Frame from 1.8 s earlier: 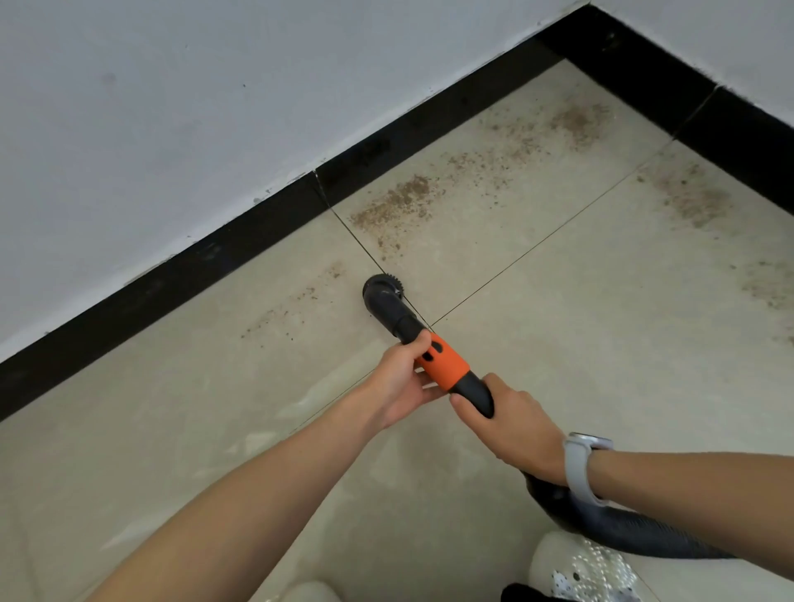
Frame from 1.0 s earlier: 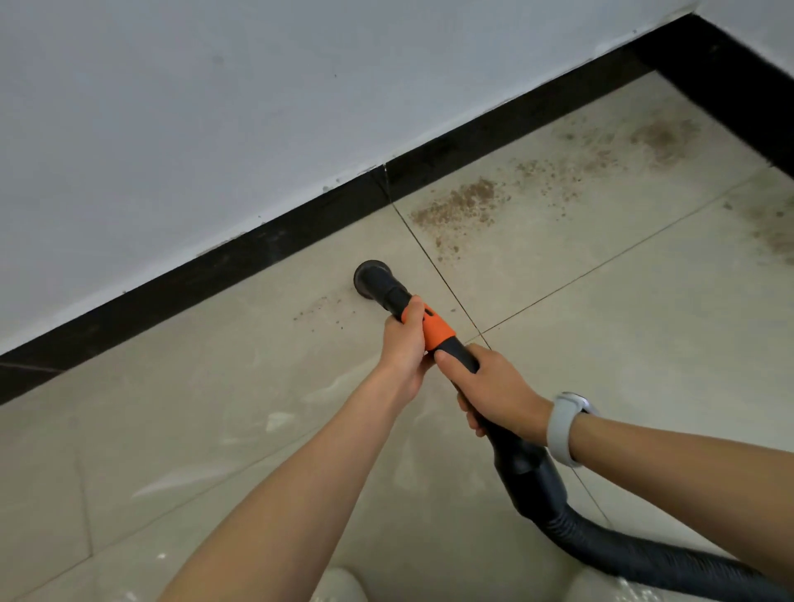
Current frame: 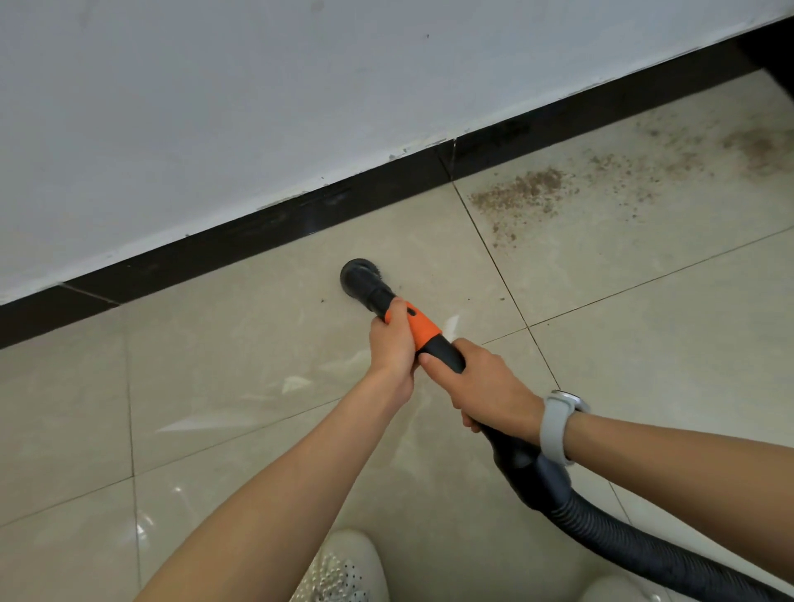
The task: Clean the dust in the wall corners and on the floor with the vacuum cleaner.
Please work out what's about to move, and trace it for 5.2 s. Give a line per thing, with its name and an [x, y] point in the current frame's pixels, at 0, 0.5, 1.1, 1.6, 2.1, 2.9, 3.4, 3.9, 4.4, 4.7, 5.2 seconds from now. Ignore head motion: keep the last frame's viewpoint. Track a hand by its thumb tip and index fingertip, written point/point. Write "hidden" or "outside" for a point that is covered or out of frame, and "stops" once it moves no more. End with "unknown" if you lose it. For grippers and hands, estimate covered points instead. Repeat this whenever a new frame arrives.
black and orange vacuum wand with brush nozzle and hose: [423, 329] [350, 351] [462, 354] [468, 356] [587, 386] [566, 419] [572, 389] [479, 346] [584, 323] [554, 270] [576, 260]
left hand: [402, 301]/[410, 316] [332, 326]/[345, 339] [441, 321]/[451, 335] [447, 327]/[453, 338] [561, 350]/[559, 361] [531, 388]/[522, 398] [542, 357]/[542, 369] [454, 321]/[459, 332] [557, 289]/[556, 304] [532, 240]/[532, 255] [556, 230]/[554, 247]
right hand: [418, 355]/[441, 371] [345, 379]/[377, 388] [457, 384]/[487, 401] [471, 386]/[496, 401] [588, 420]/[612, 441] [584, 453]/[607, 465] [576, 422]/[605, 442] [491, 374]/[517, 387] [589, 348]/[610, 368] [562, 289]/[580, 310] [609, 308]/[615, 321]

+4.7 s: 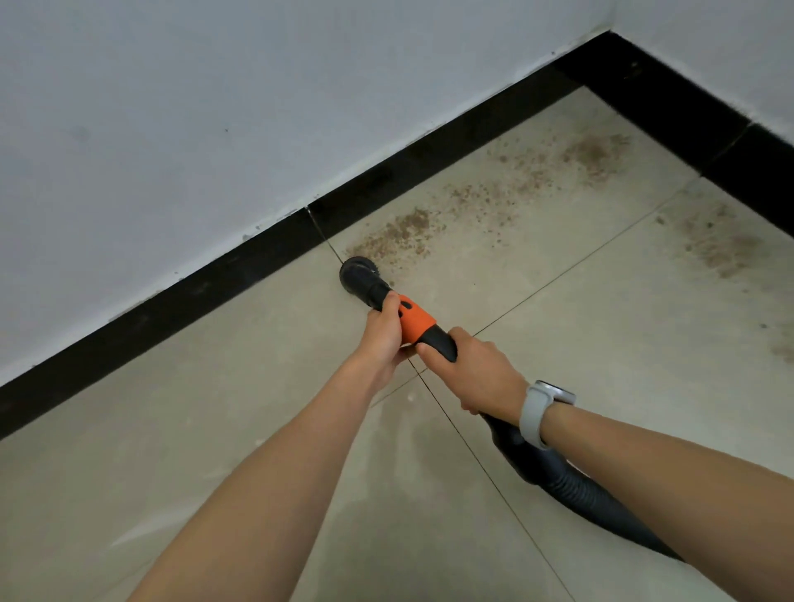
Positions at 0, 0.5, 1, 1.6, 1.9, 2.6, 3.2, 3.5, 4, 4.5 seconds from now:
black and orange vacuum wand with brush nozzle and hose: [416, 321] [426, 312] [415, 312] [385, 266] [398, 262] [456, 236] [457, 229] [400, 262] [433, 291] [475, 254]
left hand: [393, 294]/[401, 305] [404, 284]/[411, 299] [391, 289]/[399, 298] [364, 249]/[374, 262] [375, 247]/[385, 255] [432, 214]/[439, 227] [437, 208]/[444, 222] [377, 240]/[389, 252] [411, 265]/[422, 278] [458, 227]/[468, 244]
right hand: [418, 344]/[442, 358] [455, 358]/[472, 365] [442, 350]/[462, 353] [402, 292]/[430, 299] [422, 289]/[448, 288] [478, 265]/[496, 273] [474, 259]/[492, 270] [425, 290]/[446, 295] [459, 324]/[483, 331] [492, 290]/[514, 304]

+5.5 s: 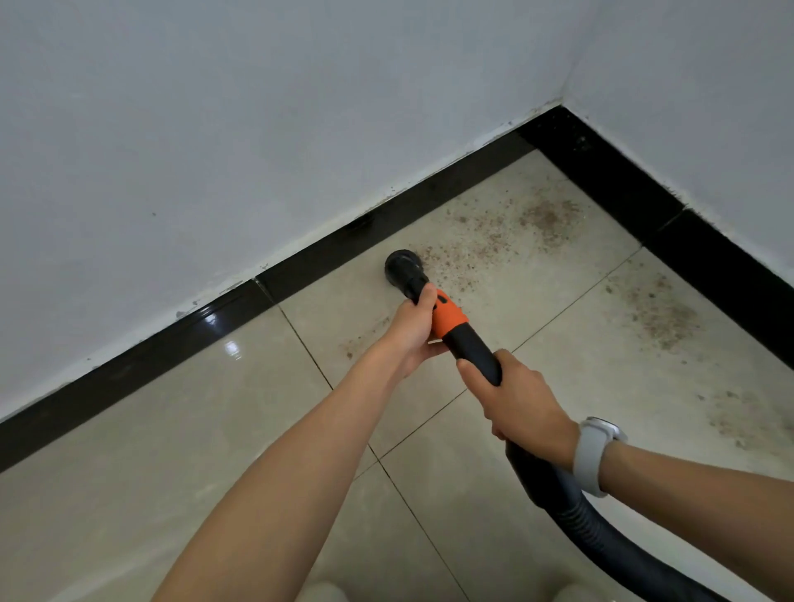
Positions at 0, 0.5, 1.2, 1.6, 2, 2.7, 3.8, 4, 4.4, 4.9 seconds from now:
black and orange vacuum wand with brush nozzle and hose: [448, 317] [418, 308] [383, 410] [459, 403] [404, 413] [469, 350] [456, 448] [429, 432] [394, 417] [514, 396]
left hand: [432, 285]/[441, 300] [400, 278]/[414, 291] [356, 379]/[365, 380] [434, 369]/[439, 374] [378, 381]/[391, 387] [455, 318]/[468, 334] [328, 457]/[290, 419] [328, 458]/[290, 420] [325, 462]/[285, 423] [333, 457]/[291, 420]
right hand: [457, 361]/[477, 379] [429, 349]/[455, 361] [418, 454]/[439, 451] [489, 458]/[508, 461] [442, 460]/[465, 465] [492, 402]/[512, 413] [466, 477]/[478, 441] [442, 459]/[450, 426] [379, 415]/[368, 370] [490, 398]/[494, 366]

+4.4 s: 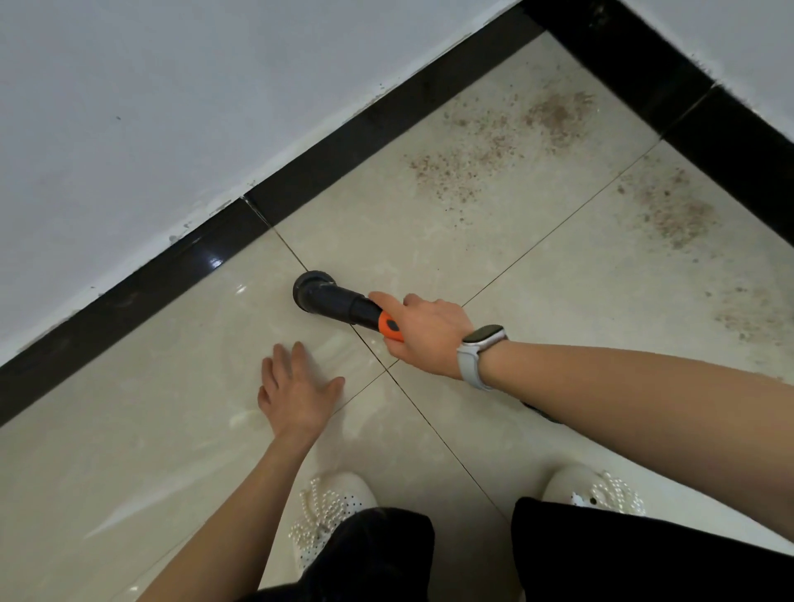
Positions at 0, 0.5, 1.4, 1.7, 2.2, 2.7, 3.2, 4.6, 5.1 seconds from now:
black and orange vacuum wand with brush nozzle and hose: [397, 326] [516, 300] [573, 282] [546, 267] [545, 242] [576, 194] [566, 245] [495, 210] [497, 177]
left hand: [336, 375]/[294, 342] [343, 370]/[300, 339] [413, 315]/[383, 265] [416, 297]/[381, 246] [415, 288]/[383, 244] [429, 234]/[394, 208] [428, 253]/[393, 223] [419, 271]/[391, 211] [416, 272]/[389, 210]
right hand: [383, 325]/[369, 283] [492, 303]/[497, 273] [548, 279]/[551, 251] [526, 264]/[534, 241] [527, 238]/[539, 215] [562, 203]/[578, 178] [584, 265]/[596, 258] [506, 229]/[526, 220] [504, 201]/[523, 191]

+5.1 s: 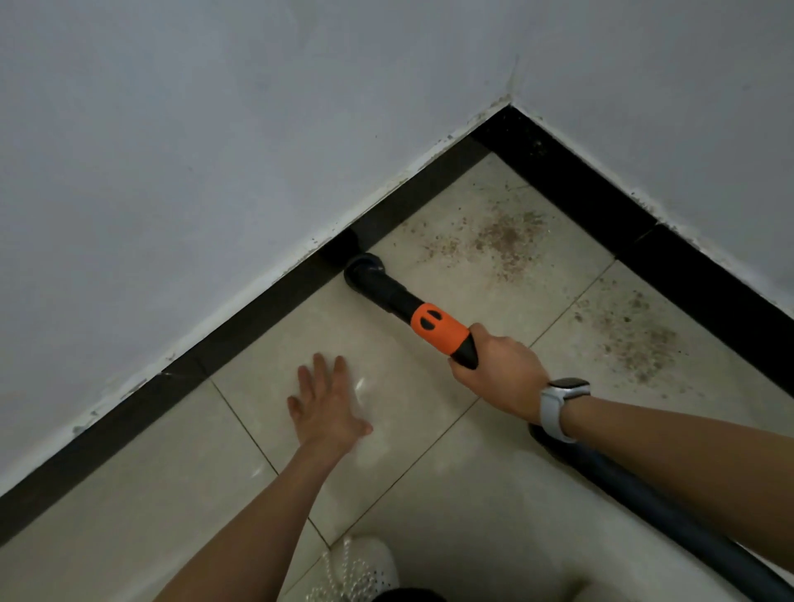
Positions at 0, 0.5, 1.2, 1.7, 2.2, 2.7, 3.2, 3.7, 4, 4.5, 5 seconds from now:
black and orange vacuum wand with brush nozzle and hose: [440, 329] [442, 321] [487, 281] [525, 236] [546, 206] [594, 260] [587, 247] [539, 200] [498, 257] [496, 306] [492, 321]
left hand: [365, 420]/[335, 351] [366, 422]/[333, 351] [414, 373]/[372, 308] [417, 376]/[399, 293] [415, 375]/[399, 293] [414, 375]/[399, 291] [416, 373]/[397, 296] [415, 372]/[399, 298] [415, 373]/[396, 298] [415, 372]/[378, 315] [408, 327]/[389, 317]
right hand: [450, 354]/[468, 345] [455, 343]/[471, 333] [485, 309]/[503, 307] [521, 266]/[537, 268] [538, 236]/[556, 234] [583, 292]/[603, 291] [572, 278]/[587, 280] [522, 236]/[531, 241] [493, 290]/[506, 294] [505, 335]/[522, 326] [495, 351]/[516, 345]

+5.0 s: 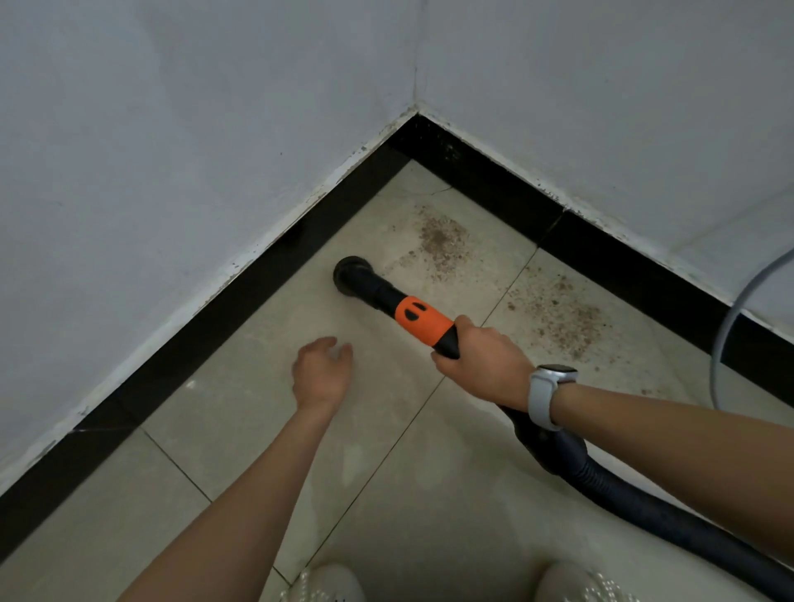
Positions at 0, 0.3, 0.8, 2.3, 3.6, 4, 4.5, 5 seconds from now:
black and orange vacuum wand with brush nozzle and hose: [424, 321] [423, 335] [410, 345] [442, 295] [449, 249] [446, 229] [481, 258] [438, 334]
left hand: [347, 340]/[329, 332] [402, 288]/[390, 293] [384, 307]/[378, 315] [435, 269]/[423, 271] [448, 240]/[442, 236] [445, 216]/[441, 225] [482, 250]/[474, 248] [444, 321]/[428, 310]
right hand: [431, 350]/[451, 341] [424, 367]/[447, 358] [426, 404]/[448, 402] [454, 348]/[479, 348] [447, 302]/[474, 307] [440, 273]/[463, 282] [465, 306]/[486, 320] [437, 390]/[466, 398]

